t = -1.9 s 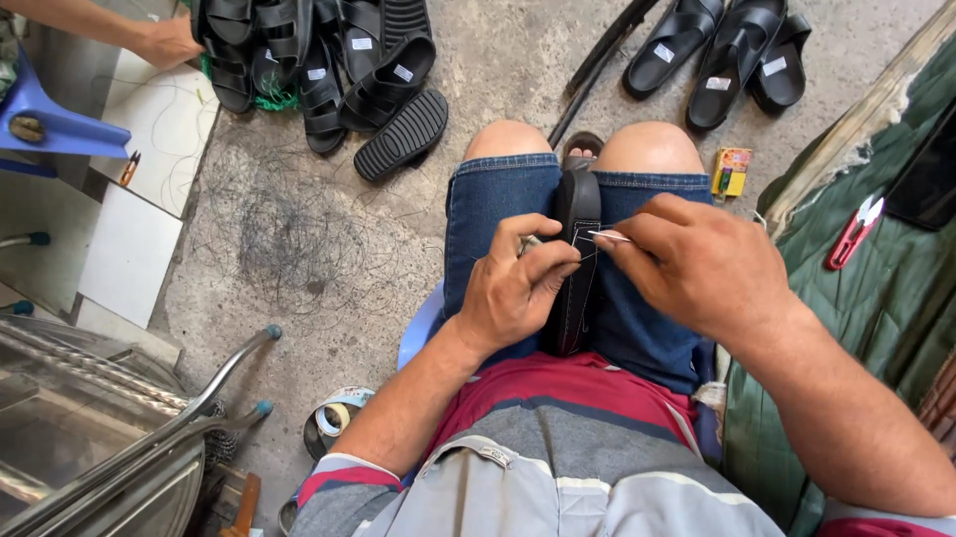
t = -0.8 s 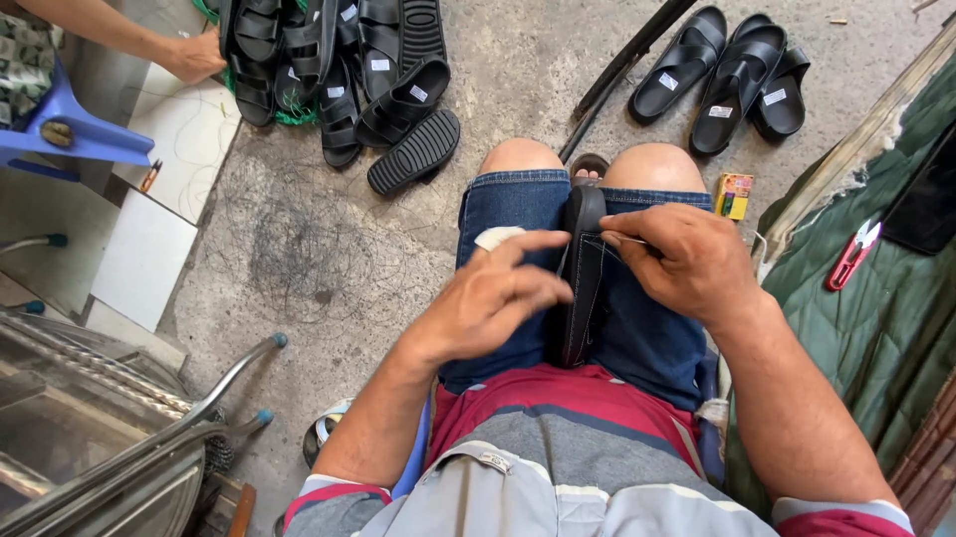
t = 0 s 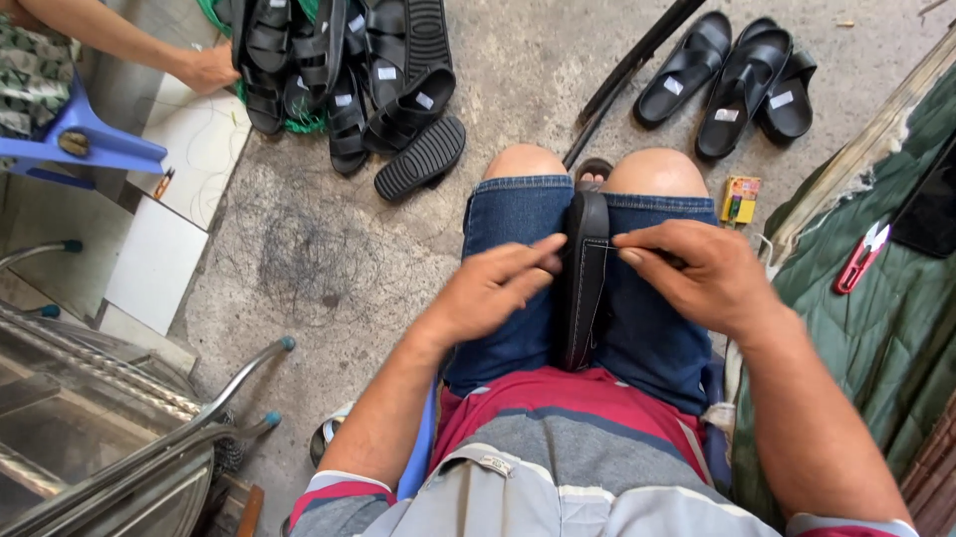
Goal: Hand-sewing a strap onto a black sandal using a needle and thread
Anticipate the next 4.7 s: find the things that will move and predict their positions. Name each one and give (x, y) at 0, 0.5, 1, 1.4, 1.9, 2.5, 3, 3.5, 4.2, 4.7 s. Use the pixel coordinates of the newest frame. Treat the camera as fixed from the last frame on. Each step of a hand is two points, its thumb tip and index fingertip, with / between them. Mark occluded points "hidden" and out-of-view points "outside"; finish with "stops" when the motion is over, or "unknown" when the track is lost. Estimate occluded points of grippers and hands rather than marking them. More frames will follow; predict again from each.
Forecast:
black sandal with white stitching: (584, 280) (578, 277) (576, 267) (580, 262) (578, 240) (577, 268) (590, 276) (594, 275) (594, 285) (586, 287)
metal sewing needle: (615, 248) (619, 220) (594, 234) (599, 233) (601, 228) (585, 235) (583, 230) (586, 229) (620, 218) (597, 235)
thin sewing thread: (596, 243) (618, 251) (615, 252) (478, 279) (482, 280) (524, 267) (563, 255) (576, 242) (628, 265) (589, 244)
left hand: (536, 270)/(555, 243) (576, 274)/(555, 223) (578, 277)/(561, 244) (583, 280)/(570, 252) (591, 281)/(576, 247) (558, 275)/(559, 252) (547, 257)/(555, 247) (570, 260)/(568, 217) (604, 252)/(610, 223) (583, 247)/(587, 236)
right hand: (629, 259)/(619, 241) (669, 258)/(631, 220) (645, 240)/(596, 223) (645, 244)/(606, 225) (637, 229)/(609, 220) (622, 242)/(606, 228) (623, 246)/(592, 219) (629, 252)/(587, 216) (697, 252)/(636, 206) (610, 243)/(603, 241)

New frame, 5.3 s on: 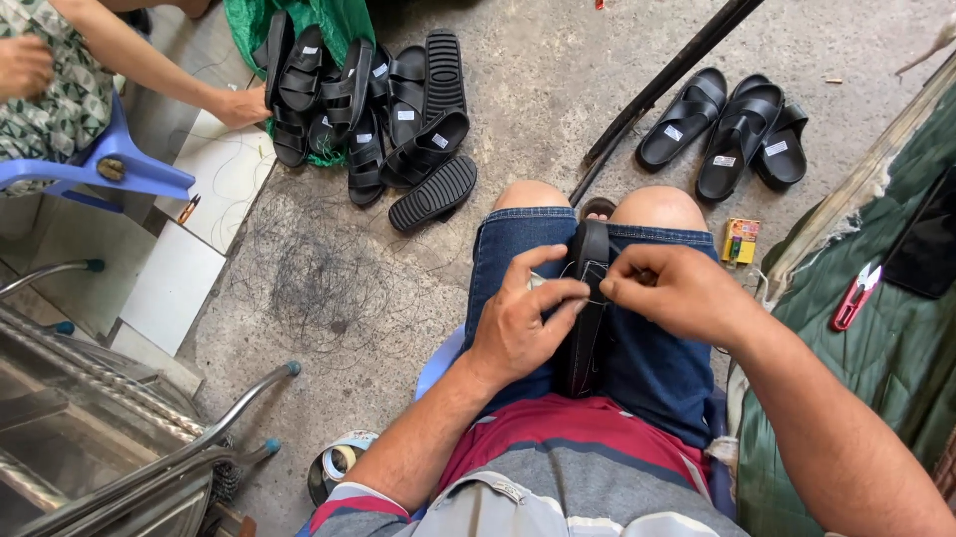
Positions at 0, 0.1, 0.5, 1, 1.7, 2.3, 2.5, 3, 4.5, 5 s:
metal sewing needle: (621, 274) (629, 253) (637, 187) (645, 178) (726, 229) (609, 264) (608, 264) (604, 266) (582, 262) (582, 257)
thin sewing thread: (587, 279) (592, 283) (569, 292) (595, 265) (650, 253) (598, 272) (598, 272) hidden (567, 275) (573, 265)
left hand: (578, 298)/(585, 281) (567, 292)/(573, 262) (549, 345)/(564, 347) (580, 288)/(575, 243) (444, 250)/(439, 239) (583, 294)/(589, 232) (584, 294)/(589, 233) (587, 296)/(592, 238) (540, 298)/(544, 298) (569, 274)/(557, 250)
right hand: (605, 288)/(609, 292) (611, 264)/(615, 280) (599, 213)/(598, 224) (614, 207)/(615, 221) (737, 231)/(728, 207) (653, 279)/(614, 260) (651, 277)/(613, 260) (636, 288)/(611, 264) (625, 284)/(603, 255) (614, 281)/(600, 250)

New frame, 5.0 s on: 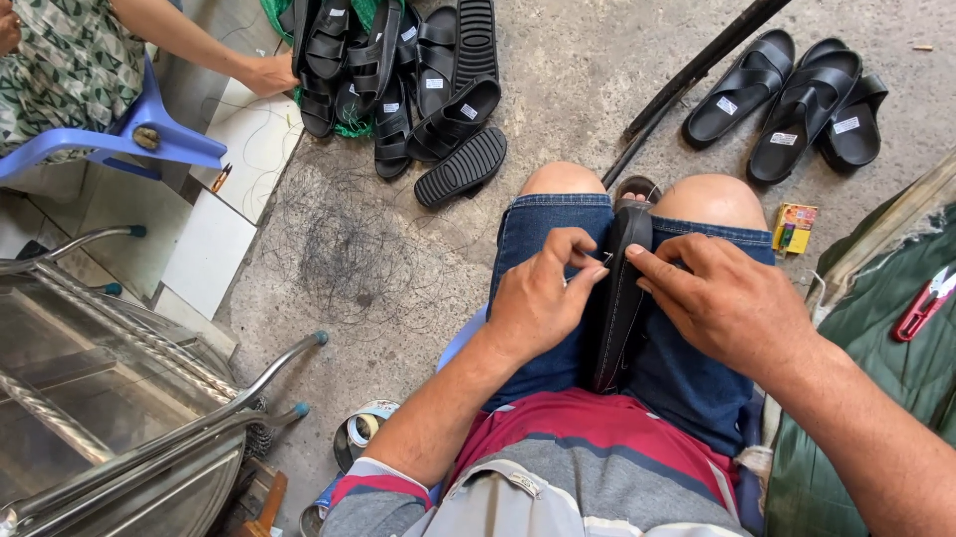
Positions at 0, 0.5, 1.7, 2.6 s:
metal sewing needle: (612, 255) hidden (631, 239) (707, 252)
thin sewing thread: (602, 263) (611, 261) (620, 250) (638, 257)
left hand: (597, 272)/(585, 246) (608, 283)/(606, 247) (611, 235)/(623, 223) (602, 302)/(599, 236)
right hand: (647, 283)/(633, 248) (749, 306)/(699, 245) (654, 233)/(650, 223) (672, 264)/(668, 274)

